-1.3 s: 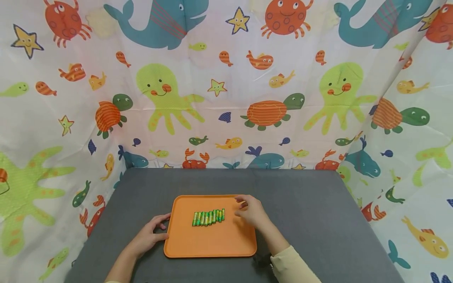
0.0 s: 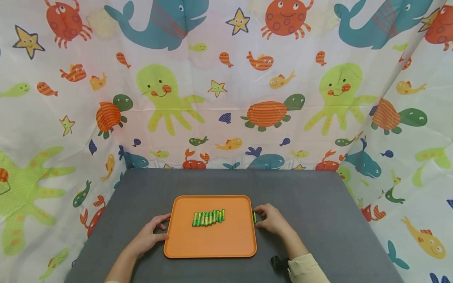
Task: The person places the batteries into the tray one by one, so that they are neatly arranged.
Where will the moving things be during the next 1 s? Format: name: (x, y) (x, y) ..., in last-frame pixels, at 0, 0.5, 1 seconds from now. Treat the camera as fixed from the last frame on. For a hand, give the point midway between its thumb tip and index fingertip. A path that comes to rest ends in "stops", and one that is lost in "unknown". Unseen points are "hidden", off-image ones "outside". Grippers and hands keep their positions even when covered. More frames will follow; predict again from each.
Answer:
green and yellow battery: (255, 219) (255, 206) (238, 208)
right hand: (256, 217) (255, 205) (240, 206)

